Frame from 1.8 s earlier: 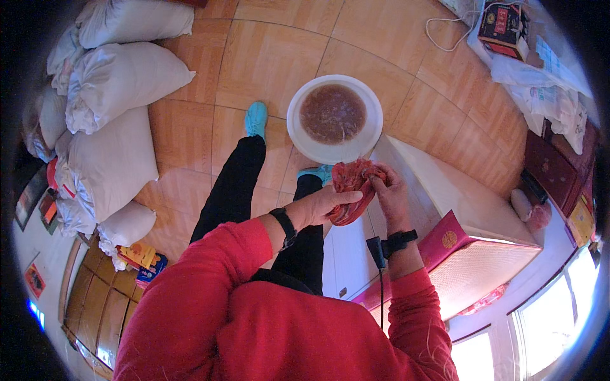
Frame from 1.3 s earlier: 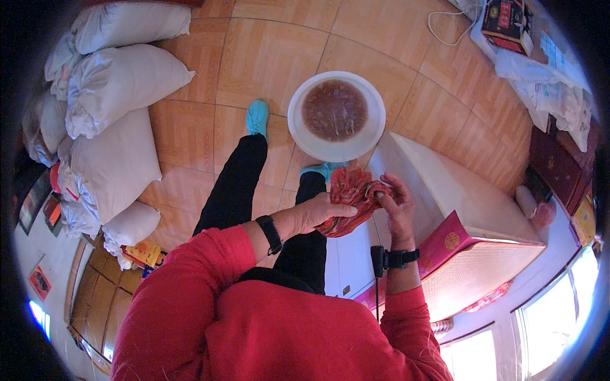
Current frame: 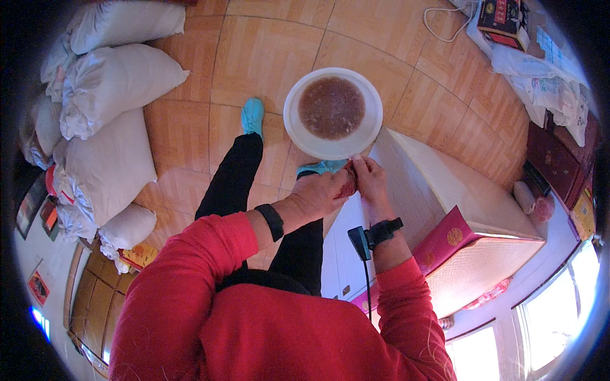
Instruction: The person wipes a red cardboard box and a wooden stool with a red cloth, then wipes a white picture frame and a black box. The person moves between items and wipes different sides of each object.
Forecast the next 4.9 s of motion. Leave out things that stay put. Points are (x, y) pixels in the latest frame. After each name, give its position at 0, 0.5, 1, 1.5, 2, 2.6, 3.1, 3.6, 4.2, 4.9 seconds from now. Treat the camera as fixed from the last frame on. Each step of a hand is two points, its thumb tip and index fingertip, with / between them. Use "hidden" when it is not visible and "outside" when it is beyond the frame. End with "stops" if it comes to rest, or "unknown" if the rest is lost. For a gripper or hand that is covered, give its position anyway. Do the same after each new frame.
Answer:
red cloth: (348, 182) (350, 181) (349, 174) (348, 181) (351, 183) (352, 189) (351, 178) (348, 179) (348, 201) (348, 218)
left hand: (345, 200)/(343, 175) (341, 167)/(356, 186) (355, 182)/(345, 184) (349, 192)/(343, 174) (345, 174)/(353, 189) (357, 208)/(353, 197) (345, 189)/(343, 175) (350, 190)/(346, 174) (339, 189)/(350, 216) (352, 199)/(344, 233)
right hand: (355, 155)/(352, 155) (379, 163)/(370, 143) (374, 151)/(360, 160) (359, 149)/(351, 162) (386, 166)/(373, 147) (381, 158)/(364, 174) (362, 152)/(353, 167) (368, 161)/(349, 167) (361, 194)/(363, 155) (367, 197)/(354, 195)

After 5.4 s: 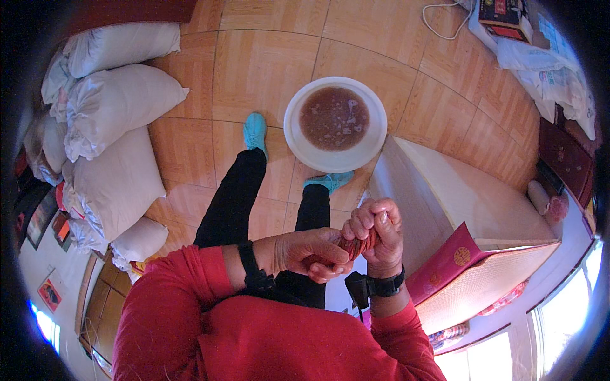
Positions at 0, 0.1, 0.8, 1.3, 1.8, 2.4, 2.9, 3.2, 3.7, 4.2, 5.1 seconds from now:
red cloth: (351, 247) (352, 243) (341, 209) (335, 207) (345, 223) (366, 294) (374, 331) (381, 305) (379, 239) (381, 216) (393, 265)
left hand: (350, 256)/(338, 268) (352, 260)/(343, 262) (353, 219)/(347, 207) (339, 208)/(331, 198) (349, 241)/(345, 215) (365, 278)/(366, 290) (374, 334)/(370, 338) (376, 312)/(356, 318) (389, 242)/(380, 231) (386, 206)/(382, 191) (391, 287)/(393, 258)
right hand: (387, 215)/(374, 214) (391, 205)/(372, 217) (362, 170)/(351, 187) (362, 175)/(348, 187) (370, 198)/(354, 208) (399, 294)/(407, 247) (432, 302)/(403, 311) (437, 272)/(406, 279) (429, 221)/(401, 238) (428, 212)/(398, 217) (438, 247)/(406, 252)

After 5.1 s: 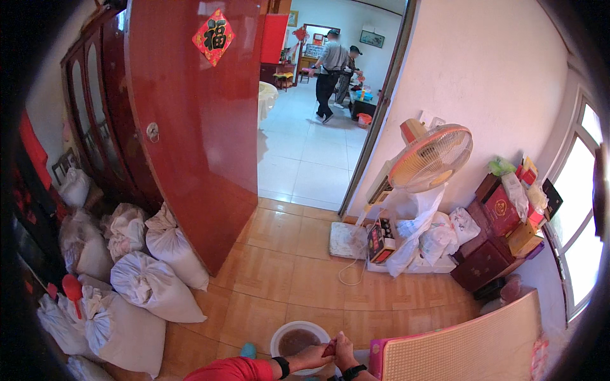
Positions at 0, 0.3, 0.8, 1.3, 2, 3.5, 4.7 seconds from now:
left hand: (333, 357)/(331, 350) (331, 351)/(327, 347) (325, 340)/(326, 354) (332, 342)/(327, 359) (335, 347)/(331, 356) (329, 357)/(322, 353) (342, 348)/(341, 357)
right hand: (341, 332)/(331, 341) (333, 333)/(326, 341) (330, 346)/(334, 332) (327, 351)/(327, 338) (353, 332)/(337, 347) (336, 336)/(330, 342) (353, 336)/(344, 335)

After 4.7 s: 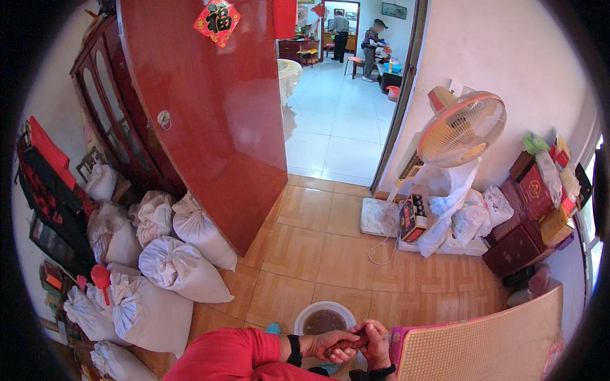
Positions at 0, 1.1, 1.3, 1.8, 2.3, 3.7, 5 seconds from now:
red cloth: (349, 344) (347, 341) (345, 343) (340, 346) (346, 345) (335, 349) (340, 363)
left hand: (358, 338)/(356, 347) (347, 349)/(350, 345) (342, 350)/(345, 345) (343, 352)/(338, 345) (349, 340)/(353, 354) (339, 353)/(337, 353) (342, 354)/(334, 362)
right hand: (370, 326)/(362, 324) (361, 320)/(355, 325) (360, 323)/(354, 326) (356, 327)/(349, 329) (363, 328)/(363, 318) (355, 326)/(345, 335) (346, 371)/(369, 363)

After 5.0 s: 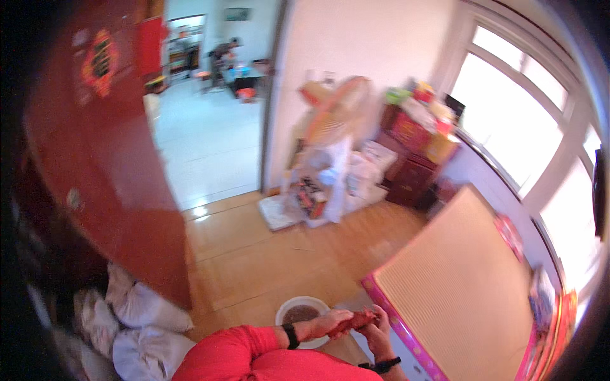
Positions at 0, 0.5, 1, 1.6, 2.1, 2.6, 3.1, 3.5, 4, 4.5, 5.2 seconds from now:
red cloth: (355, 322) (398, 366) outside outside hidden hidden hidden hidden hidden hidden hidden
left hand: (351, 314)/(351, 325) (390, 371)/(392, 367) outside outside unknown
right hand: (364, 324)/(372, 308) (402, 370)/(411, 361) outside outside unknown

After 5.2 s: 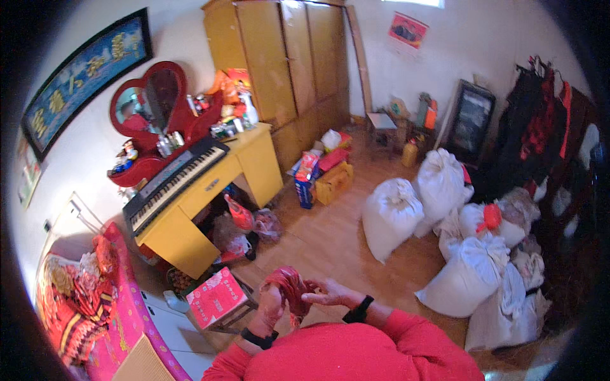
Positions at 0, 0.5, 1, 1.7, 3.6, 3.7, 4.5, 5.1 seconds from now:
red cloth: (290, 289) (312, 276) (335, 251) (319, 201) (337, 120) (337, 120) (311, 117) (327, 110)
left hand: (280, 276)/(288, 276) (293, 264)/(306, 261) (297, 245)/(317, 241) (285, 213)/(285, 207) (329, 121)/(329, 119) (328, 124)/(328, 122) (305, 114)/(307, 115) (317, 110)/(322, 115)
right hand: (303, 298)/(300, 287) (339, 261)/(334, 265) (360, 235)/(354, 239) (351, 186)/(348, 187) (346, 119)/(346, 116) (346, 115)/(346, 112) (329, 119)/(327, 119) (333, 109)/(332, 105)

